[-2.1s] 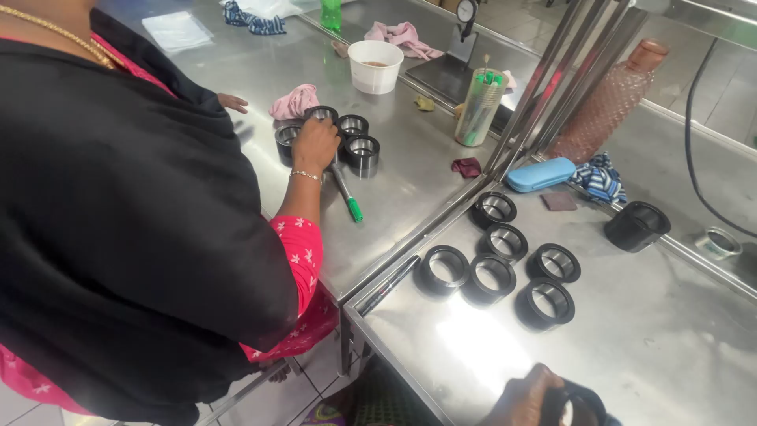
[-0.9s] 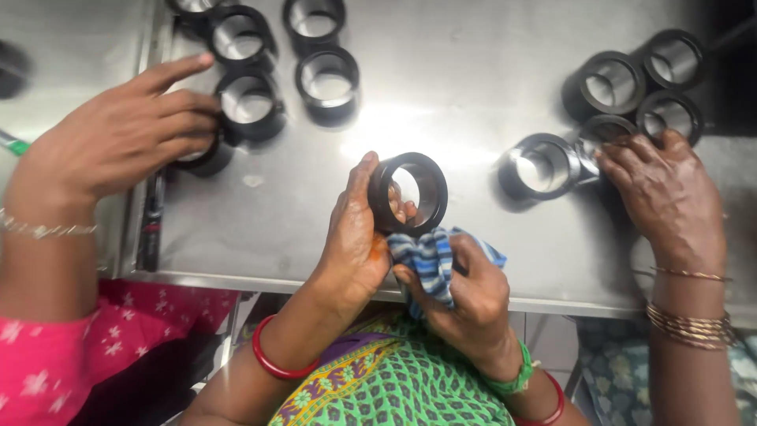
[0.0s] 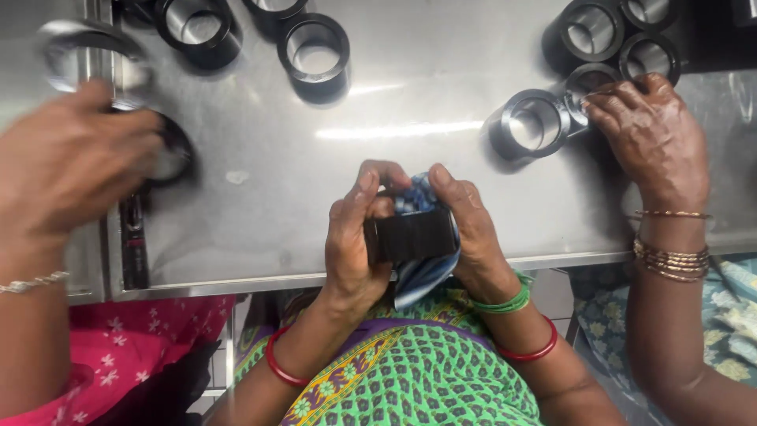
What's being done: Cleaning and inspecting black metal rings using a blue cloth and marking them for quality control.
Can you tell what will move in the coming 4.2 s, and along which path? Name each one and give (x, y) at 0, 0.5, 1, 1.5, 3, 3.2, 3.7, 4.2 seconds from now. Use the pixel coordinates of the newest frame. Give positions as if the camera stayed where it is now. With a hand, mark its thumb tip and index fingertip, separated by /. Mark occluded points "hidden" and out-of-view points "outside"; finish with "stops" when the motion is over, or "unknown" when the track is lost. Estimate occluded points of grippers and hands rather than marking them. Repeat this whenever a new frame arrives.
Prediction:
blue striped cloth: (420, 243) (409, 277) (468, 225) (590, 240) hidden (443, 211) (469, 211) (593, 224)
black metal ring: (409, 235) (388, 218) (378, 191) (332, 108) hidden hidden hidden hidden
black metal ring: (529, 124) (529, 124) (529, 124) (529, 124) (413, 223) (419, 223) (412, 203) (397, 195)
left hand: (366, 175)/(399, 183) (339, 171)/(378, 176) (412, 199)/(380, 156) (447, 148)/(455, 117) (398, 172)/(413, 178) (385, 160)/(406, 174) (362, 155)/(418, 149) (338, 122)/(448, 148)
right hand: (438, 176)/(414, 211) (452, 172)/(390, 198) (489, 167)/(485, 165) (660, 217)/(648, 207) (428, 166)/(412, 196) (456, 140)/(409, 184) (452, 207)/(460, 208) (588, 230)/(587, 200)

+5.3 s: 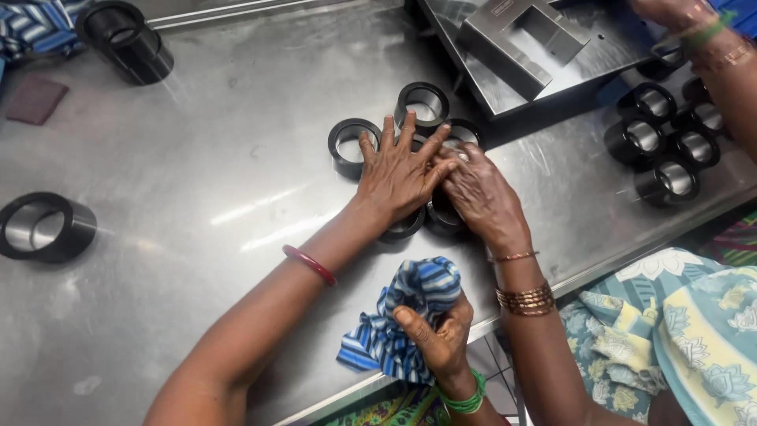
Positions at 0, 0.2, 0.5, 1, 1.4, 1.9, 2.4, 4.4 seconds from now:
blue striped cloth: (400, 319) (395, 312) (394, 297) (449, 278) (336, 299) (254, 291) (204, 270) hidden
black metal ring: (402, 222) (403, 217) (401, 219) (319, 325) (231, 421) stops
black metal ring: (355, 146) (355, 142) (355, 140) (268, 225) (216, 265) stops
black metal ring: hidden (421, 157) (417, 160) (341, 233) (277, 286) stops
black metal ring: (445, 208) (453, 202) (450, 197) (381, 280) (358, 295) (324, 316) stops
black metal ring: (422, 106) (421, 103) (409, 116) (329, 183) (264, 227) stops
black metal ring: (461, 137) (457, 139) (450, 144) (381, 216) (323, 257) stops
left hand: (452, 164)/(443, 124) (458, 167)/(449, 125) (448, 189)/(438, 150) (374, 269)/(363, 224) (233, 298)/(225, 267) (100, 308)/(106, 301) (126, 288)/(128, 284) outside
right hand: (468, 162)/(465, 132) (486, 157)/(478, 145) (482, 152)/(485, 137) (456, 238)/(459, 229) (303, 367)/(297, 327) outside/(233, 359) (223, 416)/(193, 355) (240, 360)/(214, 355)

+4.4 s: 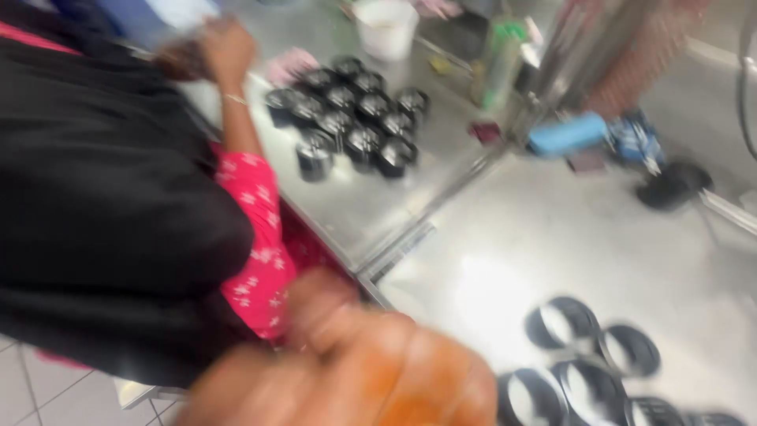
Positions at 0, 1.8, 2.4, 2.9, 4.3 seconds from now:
blue striped cloth: hidden outside (696, 418) outside (613, 382)
black metal ring: (557, 417) (557, 417) (552, 390) (545, 380) (519, 361)
right hand: (589, 400)/(582, 377) outside outside/(705, 421) outside (613, 353)/(609, 347)

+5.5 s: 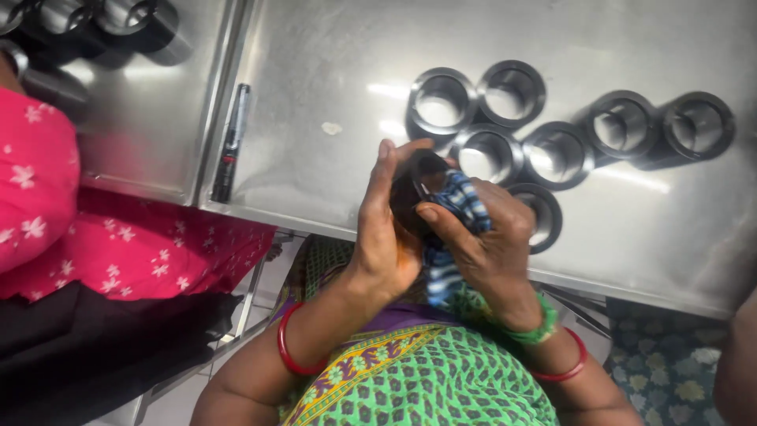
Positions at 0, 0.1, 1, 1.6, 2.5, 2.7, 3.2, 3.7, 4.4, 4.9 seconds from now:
blue striped cloth: (455, 231) (483, 239) (608, 259) (435, 209) (468, 235) (422, 273) (435, 231) (554, 240) (569, 222) (543, 221)
black metal ring: (422, 192) (414, 203) (262, 39) stops
black metal ring: (442, 104) (442, 104) (446, 134) (445, 174) (443, 239) (412, 199) (418, 168) (371, 205) (321, 169) (315, 186)
left hand: (373, 149)/(423, 141) (361, 143)/(426, 148) (436, 181)/(443, 161) (434, 196)/(463, 201) (385, 185)/(408, 190) (365, 155)/(396, 162) (364, 147)/(398, 145) (322, 136)/(409, 150) (270, 129)/(332, 131) (279, 142)/(335, 137)
right hand: (431, 207)/(448, 207) (472, 210)/(481, 209) (649, 236)/(645, 258) (405, 242)/(432, 208) (528, 190)/(484, 196) (471, 172)/(419, 179) (451, 160)/(426, 165) (637, 211)/(617, 226) (607, 203)/(591, 218) (558, 193)/(549, 204)

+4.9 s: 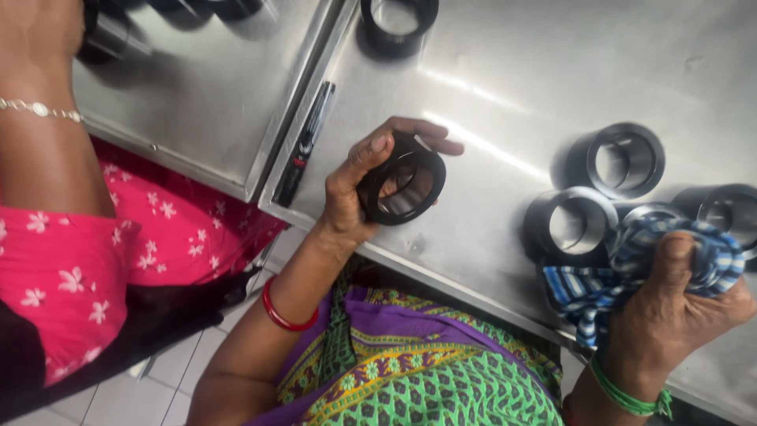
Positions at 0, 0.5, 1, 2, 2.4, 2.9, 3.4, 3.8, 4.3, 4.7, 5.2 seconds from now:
blue striped cloth: (639, 270) (623, 264) (619, 259) (714, 336) (685, 288) (540, 227) (522, 253) (577, 247) outside outside (560, 232)
black metal ring: (402, 183) (379, 197) (386, 194) (480, 32) (480, 32) (480, 32) (480, 32) (480, 32) hidden hidden hidden
black metal ring: (571, 226) (571, 226) (571, 226) (579, 206) (528, 196) (518, 231) (548, 259) (576, 214) (484, 124) (495, 74) (495, 74)
black metal ring: (602, 289) (602, 289) (602, 289) (602, 289) (602, 289) (602, 289) (602, 289) (602, 289) (602, 289) (600, 269) (583, 275)
left hand: (376, 130)/(429, 132) (356, 125)/(437, 151) (372, 122)/(450, 148) (545, 249)/(549, 233) (517, 205)/(509, 202) (467, 178)/(491, 177) (523, 186)/(532, 195) (500, 165)/(533, 177) (467, 143)/(468, 97) (568, 318)/(561, 286) (499, 210)/(526, 218)
right hand: (670, 246)/(648, 252) (668, 245)/(649, 249) (667, 237)/(653, 237) outside (702, 286)/(709, 281) (561, 185)/(525, 193) (589, 205)/(519, 213) (578, 227)/(547, 212) outside outside (514, 235)/(545, 216)

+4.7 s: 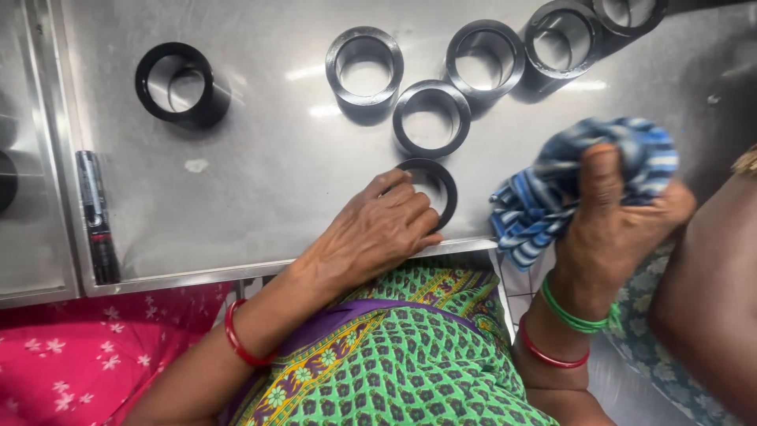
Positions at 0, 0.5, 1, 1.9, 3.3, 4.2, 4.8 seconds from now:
blue striped cloth: (574, 183) (355, 192) (378, 256) (400, 217) (506, 189) (401, 186) (390, 247)
black metal ring: (425, 194) (373, 228) (276, 291) (324, 224) (77, 125) stops
black metal ring: (364, 69) (364, 69) (364, 69) (364, 69) (387, 98) (405, 245) (360, 200)
left hand: (440, 246)/(421, 221) (321, 194)/(349, 185) (281, 207)/(324, 206) (302, 162)/(368, 155) (408, 144)/(410, 120) (342, 177)/(378, 207) (306, 151)/(347, 158)
right hand: (599, 143)/(595, 140) (315, 224)/(338, 184) (371, 185)/(361, 213) (368, 265)/(399, 205) (534, 172)/(516, 161) (411, 145)/(385, 173) (418, 121)/(344, 164)

